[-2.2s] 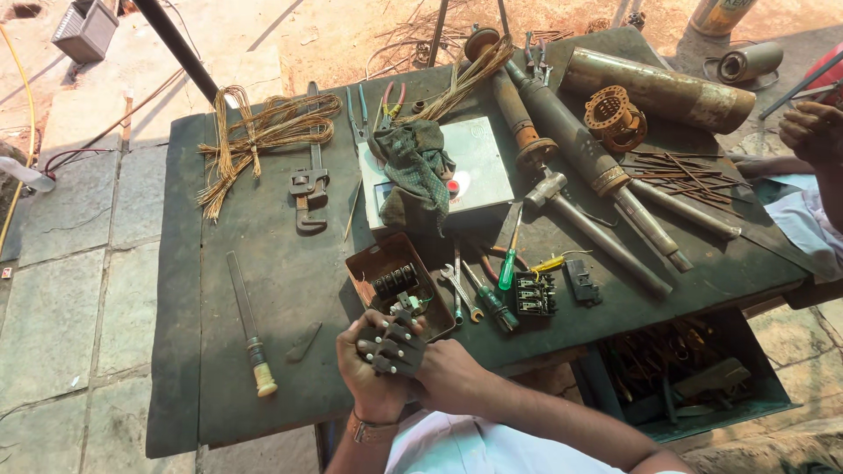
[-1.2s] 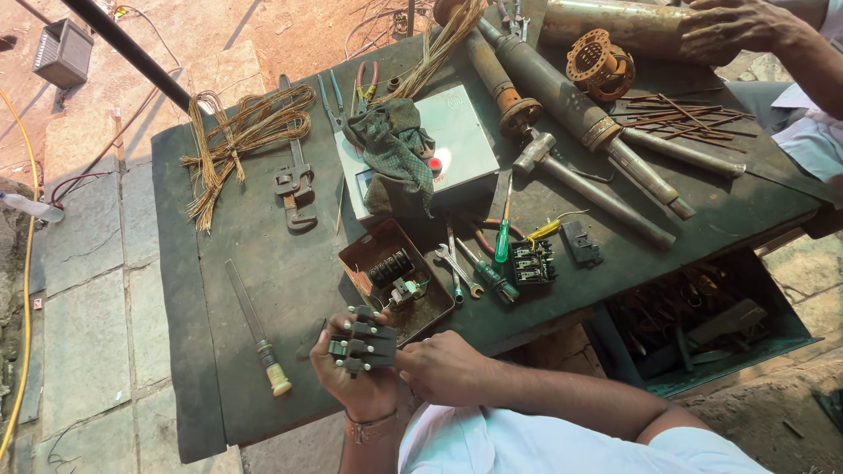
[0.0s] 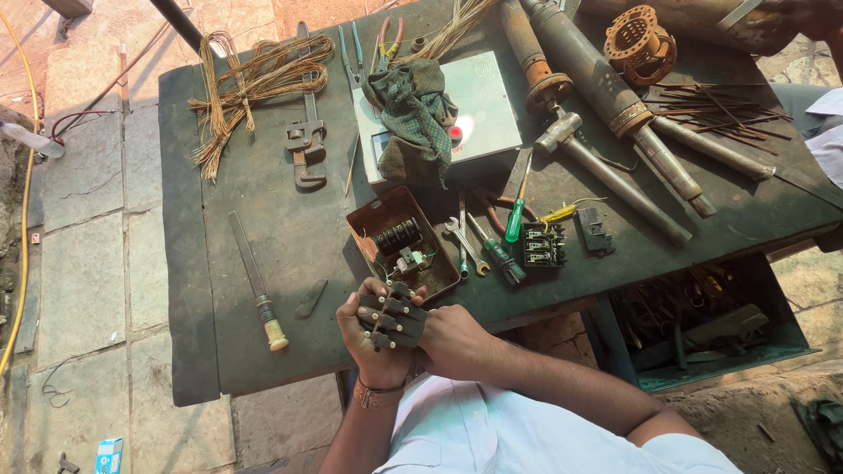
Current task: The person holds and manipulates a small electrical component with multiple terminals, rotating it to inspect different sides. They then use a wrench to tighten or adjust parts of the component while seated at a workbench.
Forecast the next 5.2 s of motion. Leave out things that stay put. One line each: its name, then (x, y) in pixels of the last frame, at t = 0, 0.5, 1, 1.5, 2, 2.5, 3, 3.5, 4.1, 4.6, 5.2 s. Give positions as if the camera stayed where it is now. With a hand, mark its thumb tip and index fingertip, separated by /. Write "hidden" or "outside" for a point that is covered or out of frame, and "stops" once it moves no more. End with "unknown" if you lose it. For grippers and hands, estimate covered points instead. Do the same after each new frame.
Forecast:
black multi-terminal contact assembly: (393, 317) (375, 311) (374, 313) (390, 314) (362, 308) (383, 309) (368, 297) (339, 286) (364, 288) (308, 268) (305, 269)
small piece of sandpaper: hidden hidden hidden hidden hidden hidden hidden (426, 296) (466, 285) (493, 278) (450, 298)
left hand: (350, 294)/(379, 297) (332, 294)/(361, 295) (332, 297)/(358, 298) (338, 293)/(364, 296) (317, 298)/(342, 301) (330, 293)/(360, 293) (326, 282)/(354, 283) (347, 279)/(365, 255) (357, 276)/(363, 264) (323, 242)/(319, 247) (322, 282)/(318, 280)
right hand: (420, 356)/(413, 342) (415, 350)/(398, 333) (412, 352)/(400, 339) (410, 354)/(410, 346) (412, 354)/(391, 335) (402, 357)/(396, 341) (409, 344)/(387, 327) (445, 295)/(433, 282) (442, 313)/(431, 306) (495, 293)/(489, 284) (452, 308)/(448, 305)

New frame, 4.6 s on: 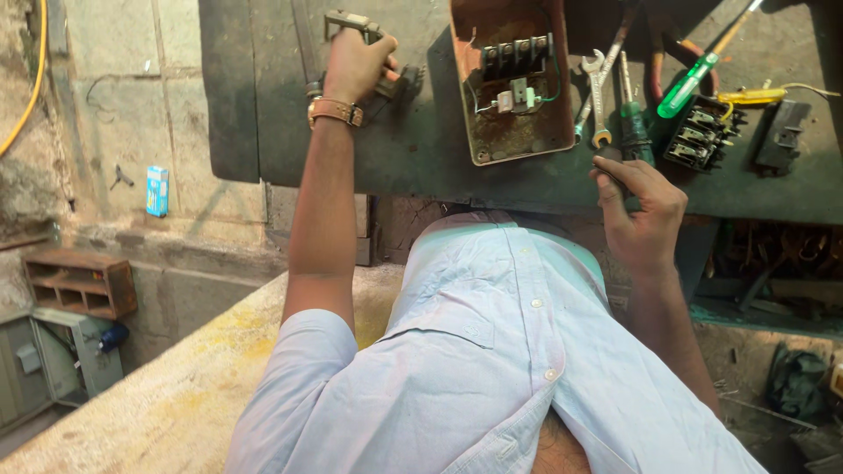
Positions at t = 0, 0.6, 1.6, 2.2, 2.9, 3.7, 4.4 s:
rusty brown metal switch box: (512, 72) (512, 72) (478, 125) (510, 108) (494, 116) (510, 118) (510, 110)
small piece of sandpaper: (607, 155) (534, 157) (555, 161) (549, 108) hidden hidden hidden
left hand: (400, 28)/(393, 34) (390, 87)/(384, 82) (470, 105)/(436, 56) (539, 81)/(523, 20) (525, 79)/(513, 22) (538, 93)/(527, 12) (535, 92)/(537, 23)
right hand: (600, 176)/(597, 161) (532, 170)/(528, 164) (573, 175)/(564, 154) (541, 112)/(546, 107) (516, 106)/(523, 83) (518, 89)/(525, 71) (524, 101)/(530, 86)

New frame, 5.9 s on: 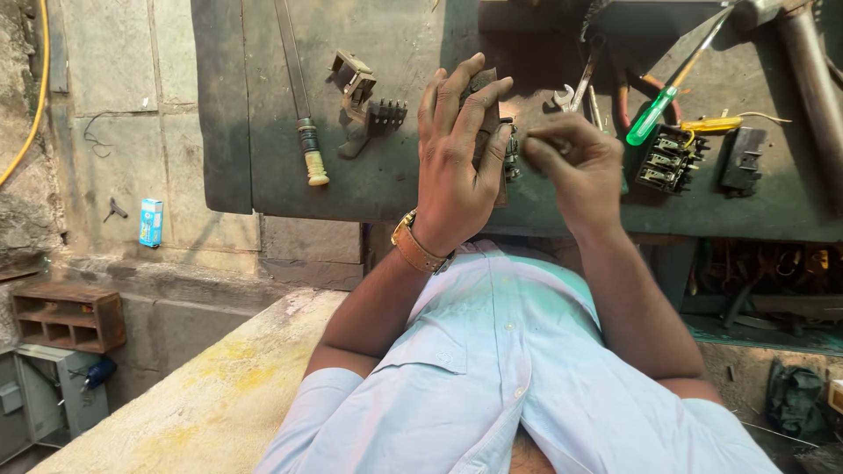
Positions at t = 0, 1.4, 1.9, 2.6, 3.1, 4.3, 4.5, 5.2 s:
rusty brown metal switch box: (493, 138) (477, 150) (479, 146) (485, 140) (499, 114) (497, 119) (500, 116) (480, 140)
left hand: (503, 128)/(504, 84) (478, 136)/(478, 98) (476, 133)/(476, 90) (496, 129)/(497, 86) (513, 127)/(512, 81) (514, 121)/(510, 78) (514, 124)/(510, 78) (492, 131)/(496, 87)
right hand: (528, 143)/(533, 133) (525, 159)/(538, 137) (527, 150)/(530, 134) (475, 145)/(481, 126) (494, 134)/(494, 109) (492, 130)/(496, 104) (496, 129)/(496, 100) (481, 143)/(481, 118)

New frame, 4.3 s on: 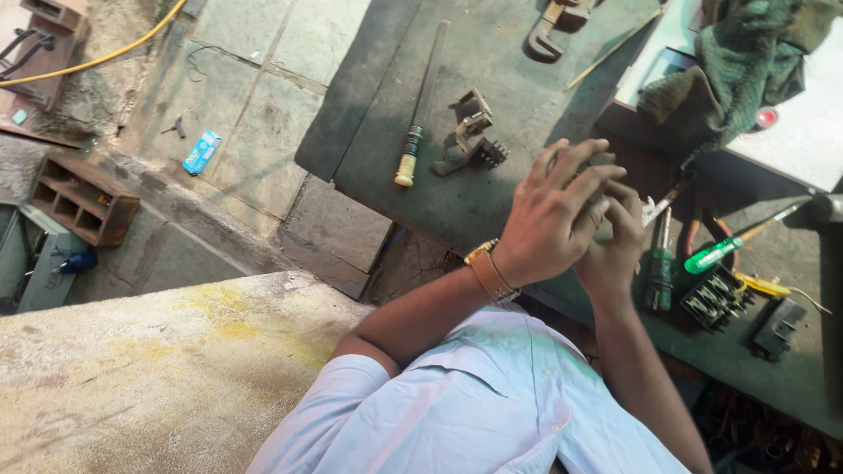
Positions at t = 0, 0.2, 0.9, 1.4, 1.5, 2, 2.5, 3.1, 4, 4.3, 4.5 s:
rusty brown metal switch box: (590, 198) (594, 196) (570, 207) (574, 206) (572, 208) (574, 206) (572, 206) (566, 206) (578, 200) stops
left hand: (604, 206)/(618, 170) (603, 208)/(617, 170) (583, 205)/(603, 172) (580, 206)/(600, 172) (580, 205)/(600, 171) (583, 207)/(602, 171) (581, 206)/(600, 173) (577, 204)/(598, 172) (585, 208)/(607, 173) stops
right hand: (572, 206)/(585, 186) (575, 206)/(586, 183) (558, 212)/(568, 192) (559, 207)/(570, 186) (558, 207)/(568, 189) (562, 209)/(571, 193) (558, 207)/(565, 198) (553, 208)/(560, 192) (556, 200)/(571, 184) (558, 203)/(571, 188) (558, 205)/(573, 181)

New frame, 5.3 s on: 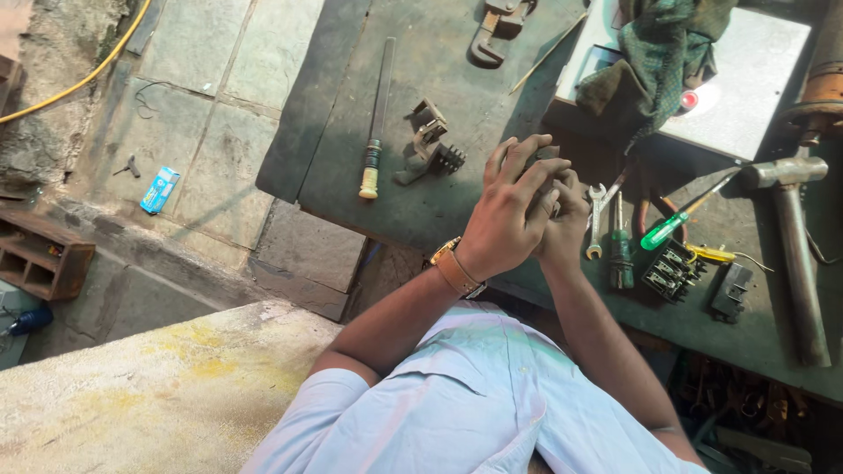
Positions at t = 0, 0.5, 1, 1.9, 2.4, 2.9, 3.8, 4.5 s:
rusty brown metal switch box: (547, 184) (548, 184) (545, 185) (546, 184) (555, 183) (540, 184) (513, 210) (537, 215)
left hand: (552, 196)/(565, 163) (558, 193)/(567, 160) (550, 198)/(567, 163) (552, 196)/(564, 162) (563, 193)/(573, 158) (556, 195)/(563, 153) (500, 201)/(513, 166) (539, 200)/(563, 173)
right hand: (525, 198)/(528, 180) (540, 191)/(542, 172) (533, 196)/(536, 179) (536, 195)/(534, 184) (540, 185)/(541, 168) (541, 183)/(542, 174) (523, 222)/(528, 211) (511, 214)/(514, 197)

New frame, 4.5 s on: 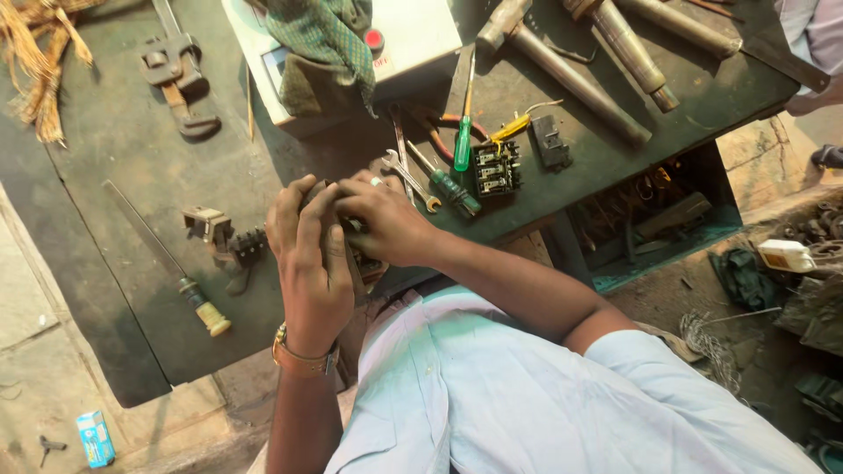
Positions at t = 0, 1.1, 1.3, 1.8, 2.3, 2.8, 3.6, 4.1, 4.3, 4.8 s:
rusty brown metal switch box: (345, 240) (333, 247) (337, 243) (338, 242) (343, 242) (341, 218) (336, 196) stops
left hand: (335, 228)/(331, 190) (317, 232)/(311, 193) (321, 229)/(317, 191) (322, 227)/(315, 191) (327, 227)/(318, 189) (341, 218)/(329, 181) (352, 202)/(331, 168) stops
right hand: (344, 237)/(334, 222) (319, 247)/(307, 223) (324, 242)/(310, 214) (330, 247)/(313, 203) (333, 237)/(316, 202) (347, 213)/(334, 189) (347, 204)/(337, 181) (346, 213)/(331, 186) (351, 209)/(336, 178) (344, 202)/(331, 178)

